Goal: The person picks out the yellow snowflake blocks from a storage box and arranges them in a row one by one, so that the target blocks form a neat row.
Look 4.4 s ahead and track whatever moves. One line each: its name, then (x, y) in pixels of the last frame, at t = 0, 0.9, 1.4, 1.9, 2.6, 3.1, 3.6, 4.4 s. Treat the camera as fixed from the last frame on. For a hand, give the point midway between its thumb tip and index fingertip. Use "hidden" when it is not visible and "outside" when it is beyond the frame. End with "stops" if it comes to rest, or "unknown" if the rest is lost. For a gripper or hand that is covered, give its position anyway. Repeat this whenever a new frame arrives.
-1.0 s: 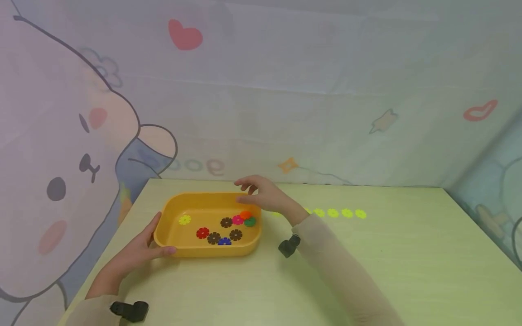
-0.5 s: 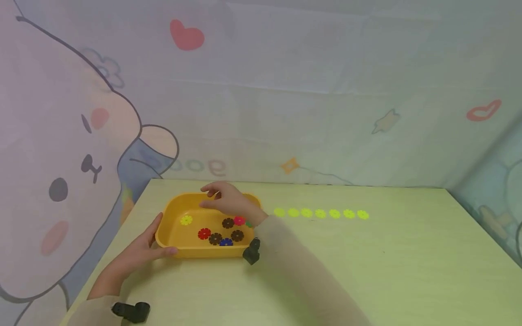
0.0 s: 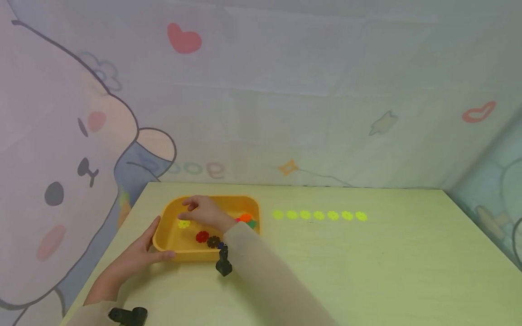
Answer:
right hand: (183, 208) (183, 218) (188, 223) (191, 223) (192, 224) (190, 226) (188, 219) unknown

